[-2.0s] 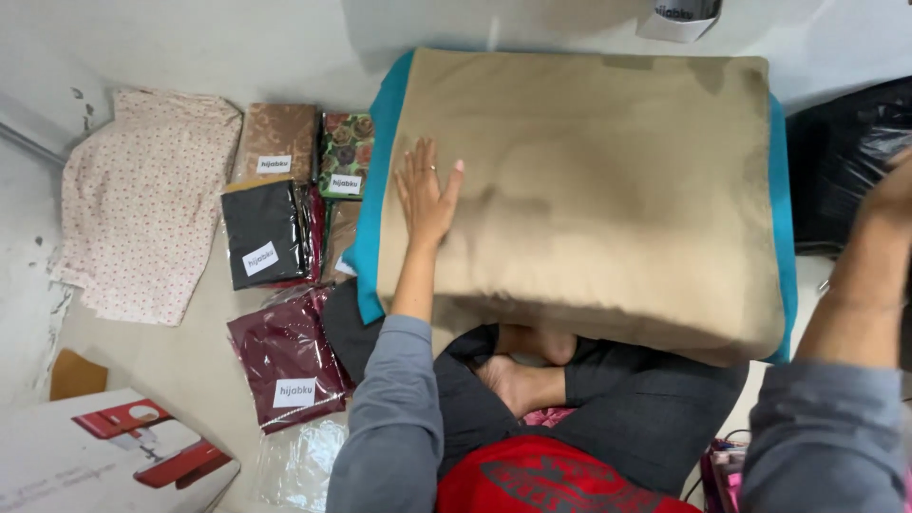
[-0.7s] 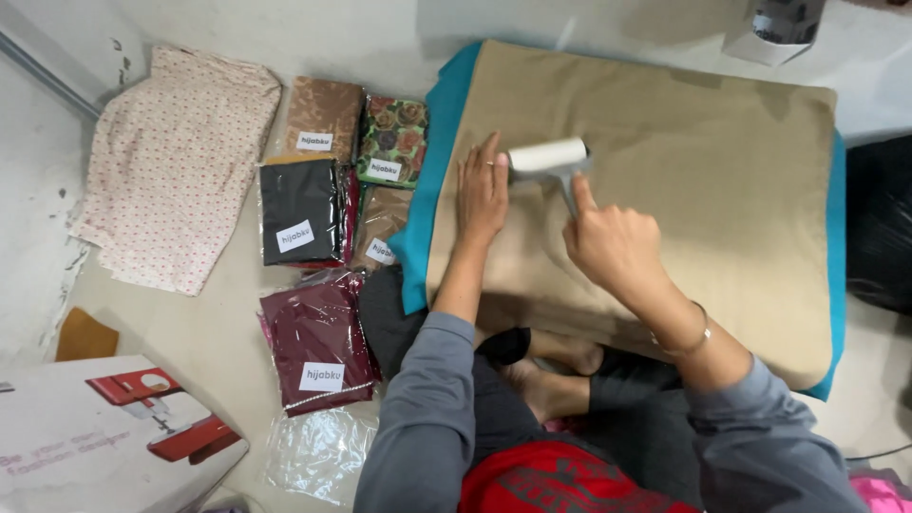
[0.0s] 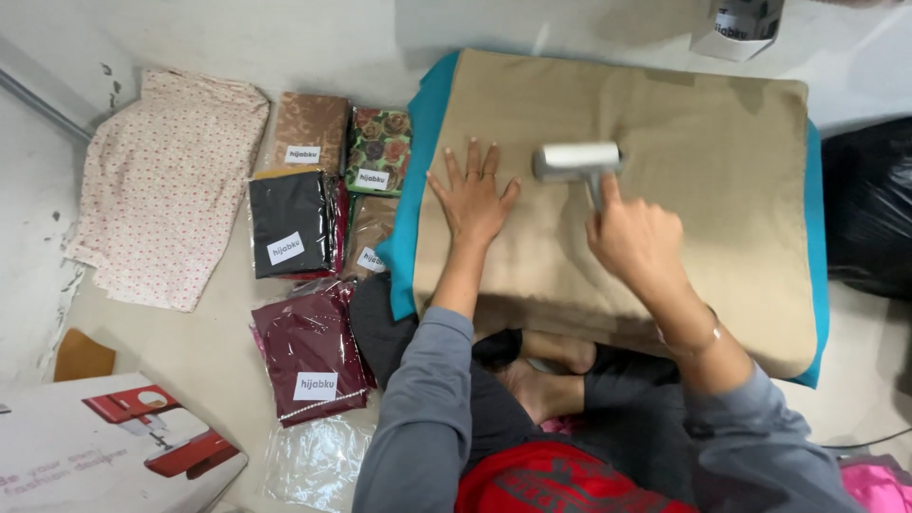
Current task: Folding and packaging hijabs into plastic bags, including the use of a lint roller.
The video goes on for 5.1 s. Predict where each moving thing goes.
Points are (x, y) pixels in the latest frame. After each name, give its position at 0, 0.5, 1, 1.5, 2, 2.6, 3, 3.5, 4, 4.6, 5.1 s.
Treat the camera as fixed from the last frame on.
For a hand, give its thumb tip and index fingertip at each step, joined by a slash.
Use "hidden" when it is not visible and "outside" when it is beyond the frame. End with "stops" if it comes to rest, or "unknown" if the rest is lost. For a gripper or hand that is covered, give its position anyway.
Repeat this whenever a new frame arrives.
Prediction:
white lint roller with gray handle: (583, 167) (627, 93) (695, 95) (754, 129) (777, 223) (625, 170) (485, 145) (694, 249) (459, 195) (632, 291) (791, 130)
left hand: (518, 183)/(493, 144) (526, 189)/(492, 144) (521, 187)/(491, 145) (519, 187)/(491, 144) (509, 193)/(485, 152) (452, 190)/(447, 157) (457, 178)/(432, 141) (446, 179)/(435, 150) (415, 180)/(407, 146) (553, 231)/(533, 186) (554, 240)/(519, 189)
right hand: (598, 207)/(611, 159) (631, 144)/(649, 114) (694, 149)/(714, 129) (757, 166)/(774, 159) (791, 270)/(818, 238) (695, 214)/(681, 169) (549, 182)/(529, 141) (786, 288)/(762, 243) (530, 226)/(498, 189) (686, 366)/(681, 313) (785, 196)/(817, 157)

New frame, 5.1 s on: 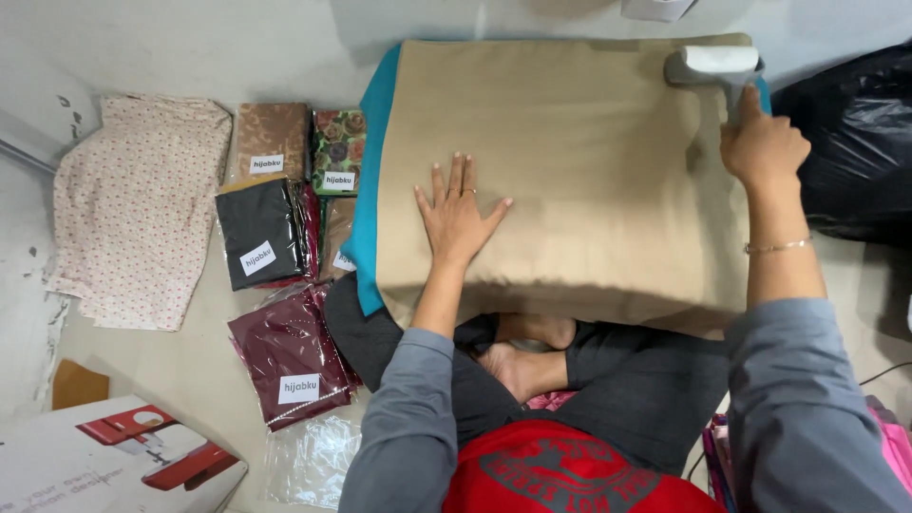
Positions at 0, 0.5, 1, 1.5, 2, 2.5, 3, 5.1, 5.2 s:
white lint roller with gray handle: (721, 67) (750, 197) (436, 189) (549, 241) (697, 112) (712, 82) (743, 213) outside outside
left hand: (507, 203)/(467, 158) (422, 197)/(401, 163) (404, 196)/(377, 156) (450, 204)/(434, 165) (451, 210)/(435, 168) (450, 209)/(435, 169) (444, 202)/(425, 164) (399, 148)/(375, 119) (392, 137)/(364, 109)
right hand: (724, 133)/(749, 90) (803, 257)/(809, 216) (514, 218)/(478, 181) (604, 305)/(594, 258) (701, 174)/(724, 132) (710, 147)/(737, 101) (813, 278)/(809, 228) outside outside

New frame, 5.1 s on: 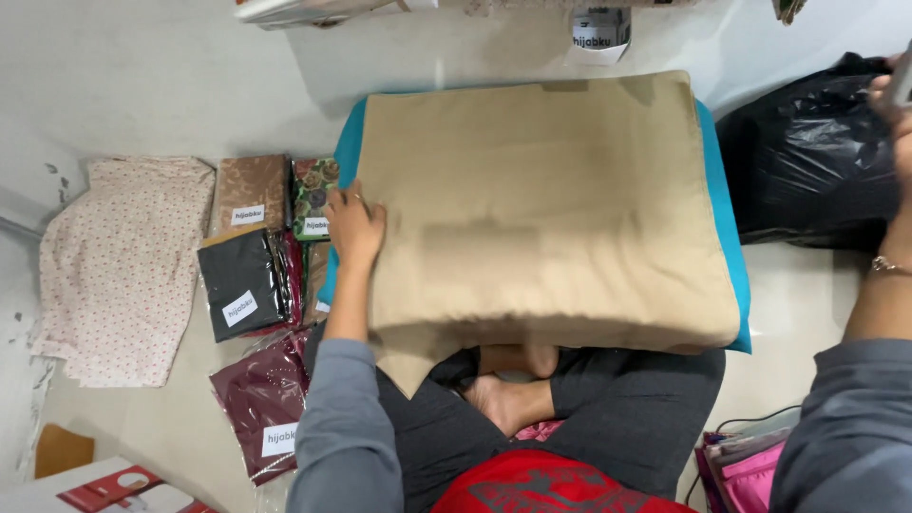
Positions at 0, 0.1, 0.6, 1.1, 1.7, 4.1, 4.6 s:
beige hijab: (539, 217) (539, 217) (539, 224) (547, 230) (553, 280) (547, 201) (550, 235)
white lint roller with gray handle: (901, 80) (897, 80) (893, 103) hidden hidden hidden hidden
left hand: (380, 208)/(356, 183) (373, 197)/(345, 173) (377, 158)/(368, 153) (377, 138)/(371, 132) (334, 266)/(339, 258) (320, 79)/(326, 93) (365, 125)/(368, 131)
right hand: (906, 84)/(889, 72) outside/(884, 83) (704, 137)/(711, 124) (673, 131)/(684, 131) (770, 243)/(770, 232) (810, 35)/(829, 19) (726, 96)/(738, 79)

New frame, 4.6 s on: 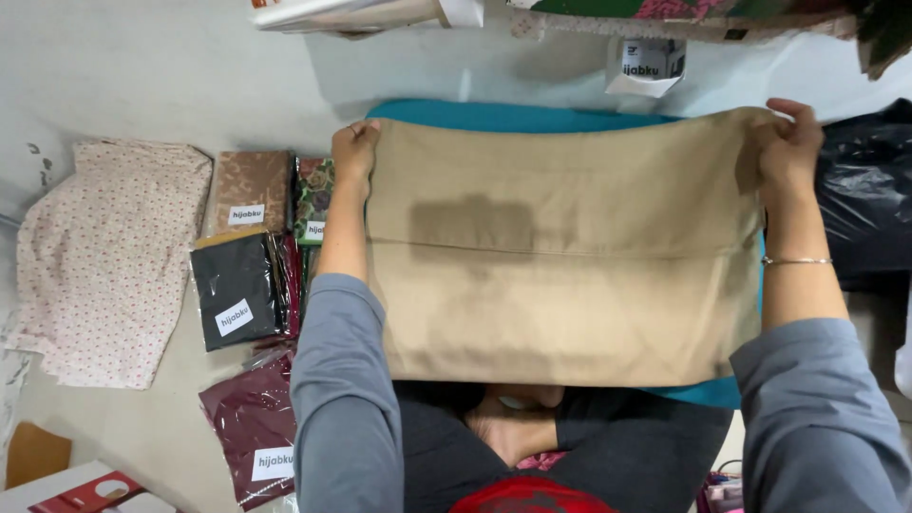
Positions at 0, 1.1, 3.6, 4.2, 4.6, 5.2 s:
beige hijab: (564, 254) (558, 261) (549, 277) stops
white lint roller with gray handle: hidden hidden hidden (496, 222) (417, 167) (502, 181)
left hand: (378, 123)/(381, 129) (367, 345)/(343, 323) (388, 225)/(382, 211) (371, 172)/(366, 149) (379, 182)/(366, 168) (446, 207)/(426, 169)
right hand: (758, 124)/(771, 107) (756, 316)/(786, 308) (824, 207)/(849, 172) (545, 268)/(540, 228) (451, 218)/(447, 176) (526, 230)/(528, 189)

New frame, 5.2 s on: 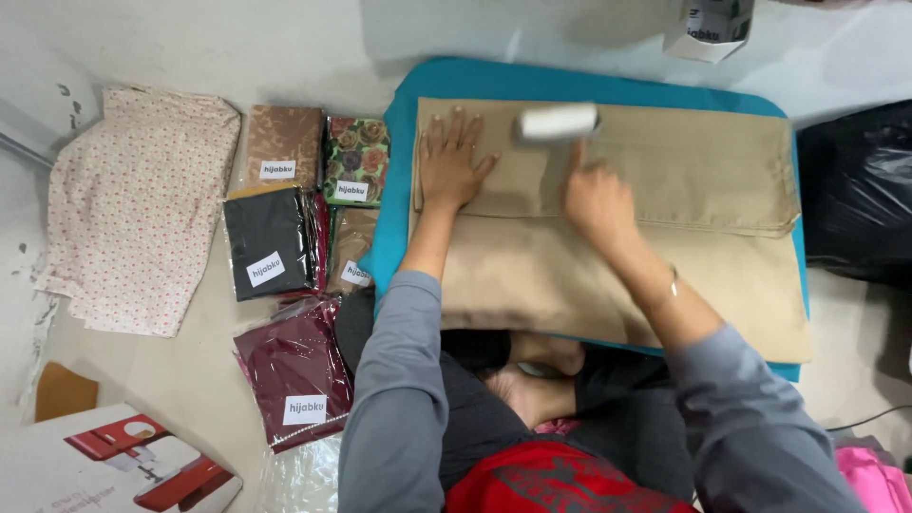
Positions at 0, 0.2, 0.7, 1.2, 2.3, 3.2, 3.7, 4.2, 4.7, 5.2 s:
white lint roller with gray handle: (561, 128) (593, 130) (679, 122) (756, 137) (498, 246) (539, 279) hidden hidden hidden hidden
left hand: (495, 155)/(477, 114) (498, 157)/(475, 113) (501, 165)/(473, 113) (501, 164)/(472, 112) (450, 225)/(432, 185) (451, 236)/(432, 190) (453, 228)/(449, 203) (437, 203)/(446, 193) (431, 194)/(442, 182) (465, 247)/(454, 215)
right hand: (582, 181)/(588, 138) (603, 179)/(618, 134) (683, 168)/(698, 143) (749, 183)/(771, 166) (552, 287)/(537, 251) (591, 320)/(572, 284) unknown

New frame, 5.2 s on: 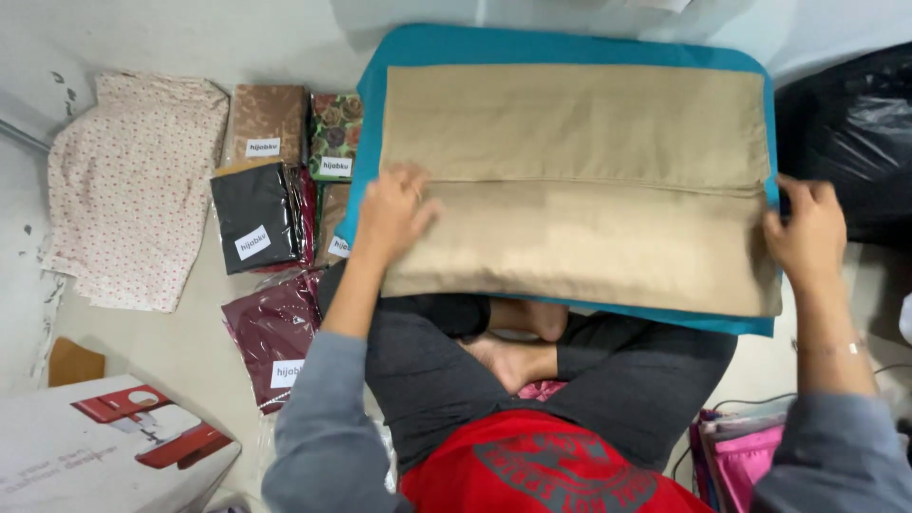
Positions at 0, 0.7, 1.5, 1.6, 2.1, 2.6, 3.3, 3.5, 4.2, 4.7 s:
beige hijab: (579, 185) (579, 185) (580, 183) (580, 175) (576, 139) (569, 143) (610, 152) (597, 191) (569, 195) (575, 228)
left hand: (437, 206)/(426, 177) (406, 295)/(415, 277) (401, 297)/(405, 282) (398, 292)/(402, 278) (378, 110)/(376, 104) (405, 96)/(398, 91) (334, 116)/(341, 95) (370, 113)/(371, 96) (396, 119)/(384, 115) (394, 257)/(397, 264)
right hand: (774, 212)/(782, 190) (762, 317)/(754, 293) (809, 232)/(803, 232) (816, 224)/(802, 225) (827, 104)/(823, 103) (739, 91)/(751, 83) (831, 112)/(828, 112) (857, 126)/(853, 130) (753, 136)/(767, 133) (835, 282)/(824, 289)

